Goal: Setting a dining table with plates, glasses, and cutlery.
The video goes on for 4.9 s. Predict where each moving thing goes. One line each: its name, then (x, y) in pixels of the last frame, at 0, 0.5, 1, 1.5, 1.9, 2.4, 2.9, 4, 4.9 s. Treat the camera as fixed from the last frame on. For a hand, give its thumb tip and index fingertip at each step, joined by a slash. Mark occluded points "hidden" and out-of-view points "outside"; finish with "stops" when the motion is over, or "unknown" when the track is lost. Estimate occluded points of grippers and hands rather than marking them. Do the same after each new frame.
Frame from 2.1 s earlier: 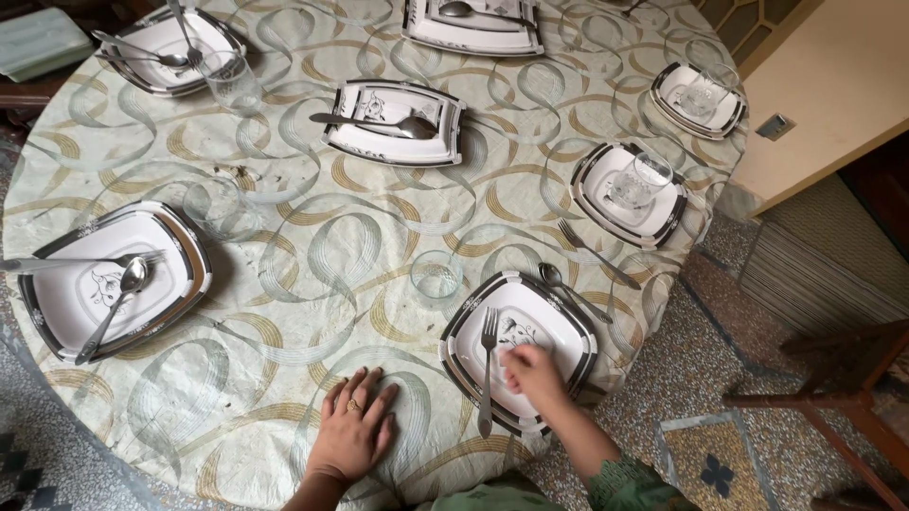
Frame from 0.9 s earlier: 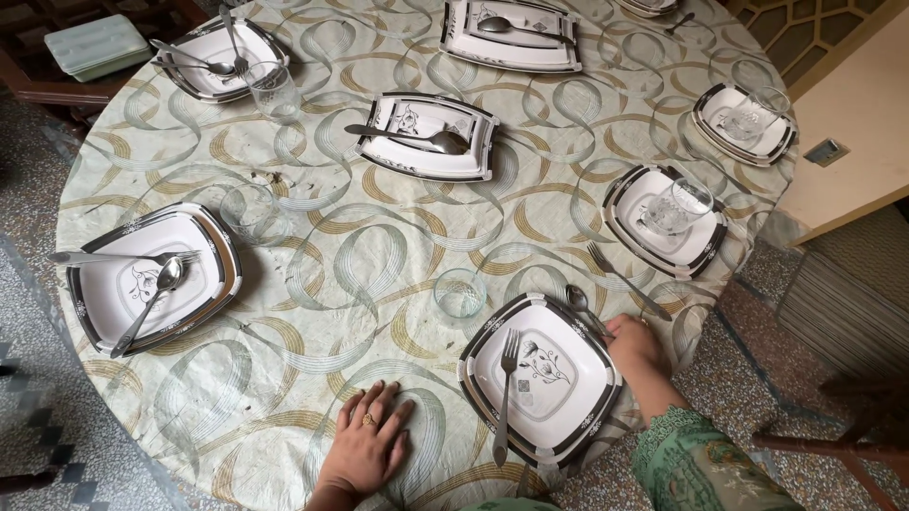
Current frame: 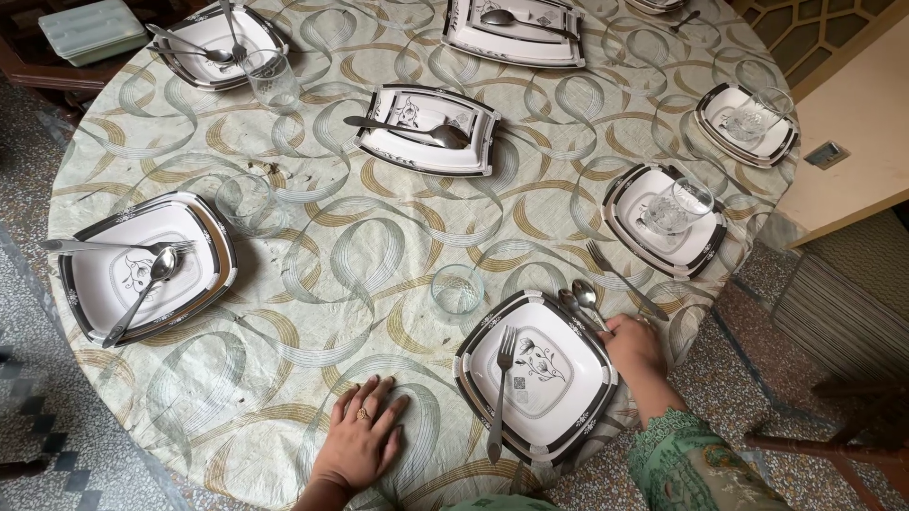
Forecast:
steel spoon: (584, 317) (584, 317) (584, 317) (584, 317) (601, 329) (577, 386) (576, 400) stops
steel spoon: (598, 312) (600, 314) (599, 310) (598, 311) (598, 311) (598, 311) (597, 309) (562, 390) (550, 399)
right hand: (601, 334)/(611, 328) (604, 336)/(613, 316) (601, 333)/(602, 332) (598, 339)/(600, 333) (607, 340)/(607, 340) (584, 374)/(590, 370) (598, 335)/(609, 331) (580, 390)/(589, 384) (529, 429)/(523, 424)

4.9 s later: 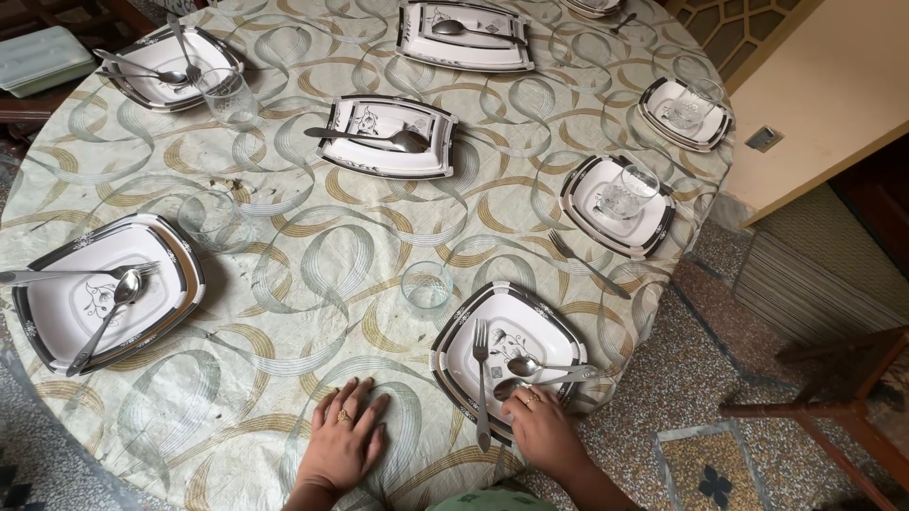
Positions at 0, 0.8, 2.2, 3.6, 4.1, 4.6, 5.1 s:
steel spoon: (531, 385) (531, 382) (529, 338) (557, 330) stops
steel fork: (587, 264) (587, 264) (587, 264) (587, 264) (587, 264) (587, 264) (566, 270)
left hand: (378, 429)/(383, 394) (380, 430)/(384, 395) (379, 430)/(383, 395) (378, 408)/(379, 377) (511, 380)/(508, 347) (603, 329)/(599, 310) (587, 298)/(569, 282)
right hand: (515, 418)/(509, 414) (537, 387)/(541, 383) (536, 345)/(533, 340) (546, 386)/(550, 372) (606, 407)/(614, 390) (695, 390)/(694, 377) (682, 304)/(681, 293)

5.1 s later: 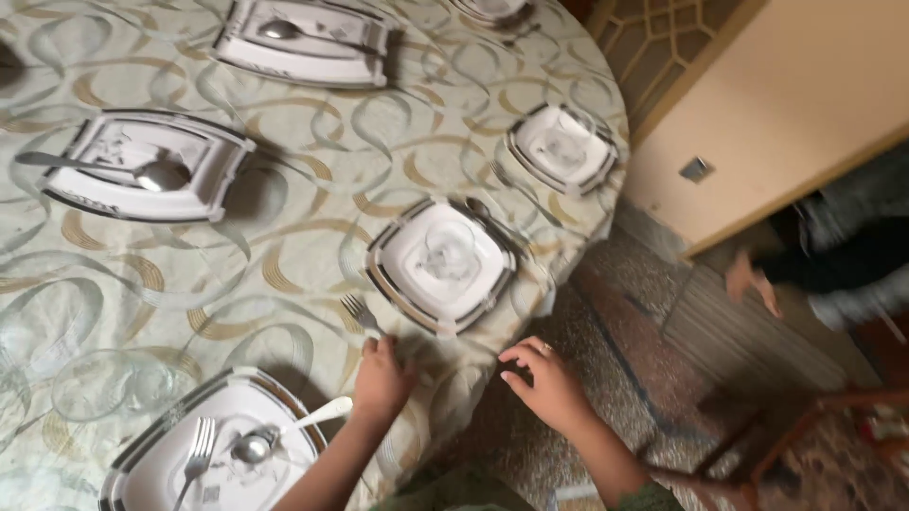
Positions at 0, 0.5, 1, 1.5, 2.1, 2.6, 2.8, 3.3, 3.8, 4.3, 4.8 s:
steel fork: (375, 329) (384, 315) (397, 329) (431, 321) (431, 321) (401, 329) (381, 341) (406, 324) (440, 281) (439, 294) (439, 294)
clear drinking glass: (449, 254) (449, 254) (449, 254) (469, 250) (435, 200) (399, 189) (397, 180) stops
left hand: (409, 359)/(394, 337) (404, 347)/(382, 323) (408, 354)/(397, 351) (431, 345)/(405, 340) (439, 351)/(410, 334) (432, 356)/(413, 340) (404, 362)/(382, 349) (409, 336)/(392, 322) (438, 296)/(438, 291) (392, 338)/(385, 330) (390, 355)/(381, 334)
right hand: (503, 375)/(505, 359) (507, 285)/(507, 271) (507, 267)/(493, 233) (477, 284)/(464, 216) (431, 230)/(438, 171) (400, 223)/(408, 157) (442, 239)/(439, 187) (497, 263)/(486, 236) (495, 259)/(482, 229) (517, 233)/(517, 224) (504, 243)/(507, 241)

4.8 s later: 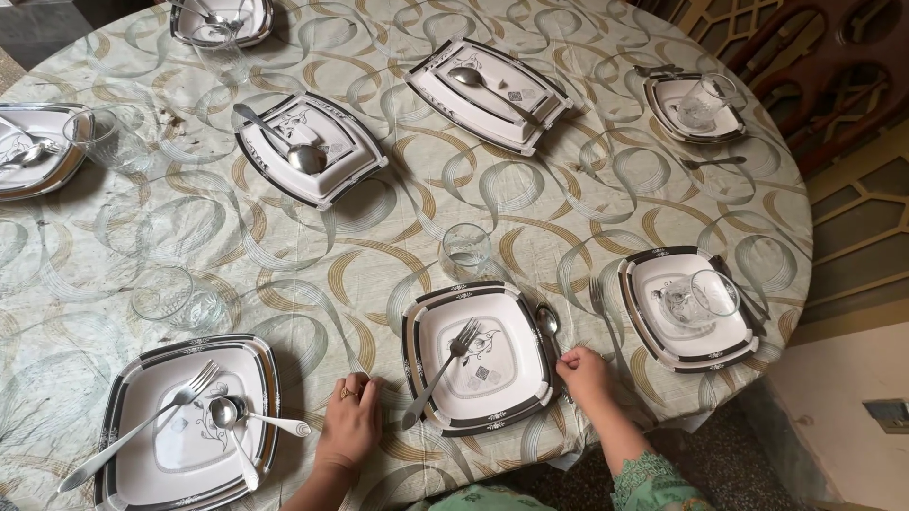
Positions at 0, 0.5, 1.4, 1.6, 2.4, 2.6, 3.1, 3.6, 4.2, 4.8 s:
steel spoon: (555, 342) (562, 342) (520, 373) (520, 373) (520, 373) (518, 384) (518, 366) (515, 363) (519, 368) (529, 359)
steel spoon: hidden (559, 358) (552, 346) (552, 332) (526, 353) stops
right hand: (558, 363)/(564, 362) (568, 356)/(569, 354) (556, 369)/(566, 370) (559, 352)/(561, 349) (522, 390)/(535, 385) (527, 405)/(535, 403) (532, 370)/(536, 370) (537, 366)/(542, 352) (549, 367)/(561, 357) (593, 359)/(611, 341)

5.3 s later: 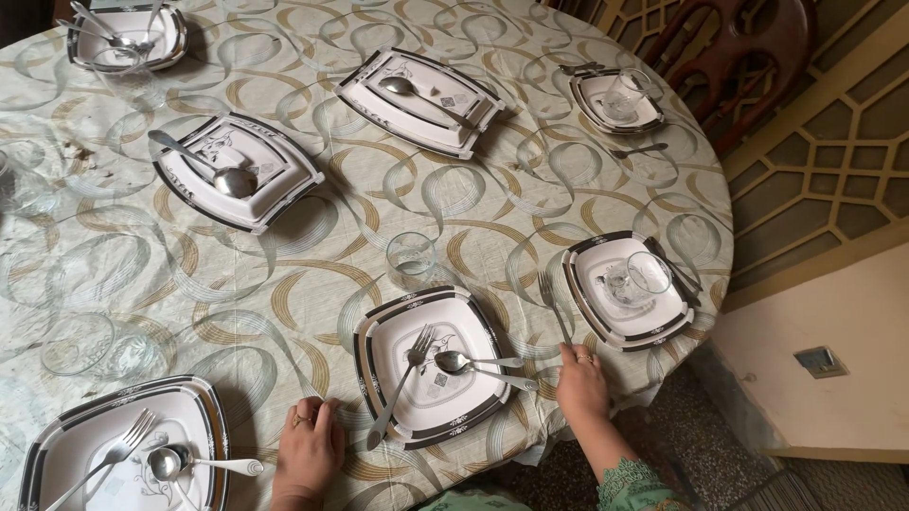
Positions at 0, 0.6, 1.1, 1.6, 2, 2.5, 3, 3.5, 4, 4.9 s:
clear drinking glass: (638, 278) (638, 278) (638, 278) (623, 259) (624, 262) (628, 229) (589, 201) (596, 199) stops
steel fork: (557, 312) (557, 312) (557, 312) (557, 312) (557, 312) (557, 312) (557, 312) (557, 312) (534, 323) (599, 285)
left hand: (335, 423)/(335, 401) (361, 375)/(359, 363) (608, 343)/(596, 314) (634, 292)/(606, 245) (641, 285)/(615, 230) (648, 245)/(612, 210) (599, 217)/(561, 188) (545, 279)/(526, 265) (547, 351)/(533, 349) (595, 303)/(583, 294)
right hand: (561, 369)/(563, 346) (569, 380)/(571, 354) (632, 377)/(624, 356) (678, 348)/(668, 333) (675, 339)/(666, 326) (681, 301)/(678, 295) (676, 302)/(657, 285) (666, 303)/(655, 293) (647, 295)/(646, 252) (641, 291)/(651, 249)

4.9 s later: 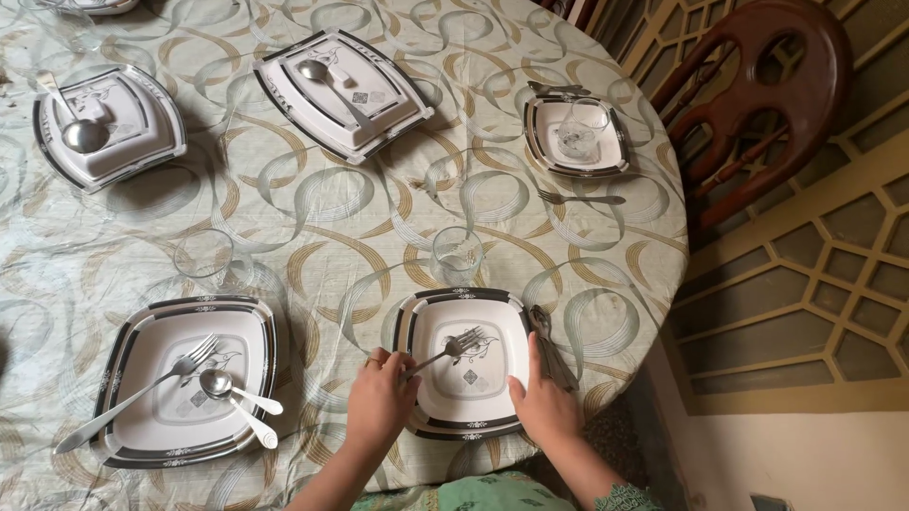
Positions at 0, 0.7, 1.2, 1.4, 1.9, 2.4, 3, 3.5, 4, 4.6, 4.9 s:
steel spoon: (548, 338) (548, 338) (547, 343) (552, 361) (557, 351) (498, 388) (498, 388) (498, 388) (497, 385) (495, 375) (521, 374)
steel spoon: hidden hidden hidden (564, 352) (564, 352) (564, 352) (578, 360) (533, 366) (527, 378) stops
left hand: (416, 379)/(408, 363) (441, 413)/(441, 385) stops
right hand: (509, 381)/(540, 335) (548, 370)/(559, 352) (549, 375)/(560, 376) (550, 372)/(559, 377) (560, 369)/(557, 368) (525, 381)/(534, 384) (574, 364)/(572, 368) (544, 386)/(554, 385) (515, 398)/(525, 388) (524, 385)/(520, 385) (547, 387)/(548, 391)

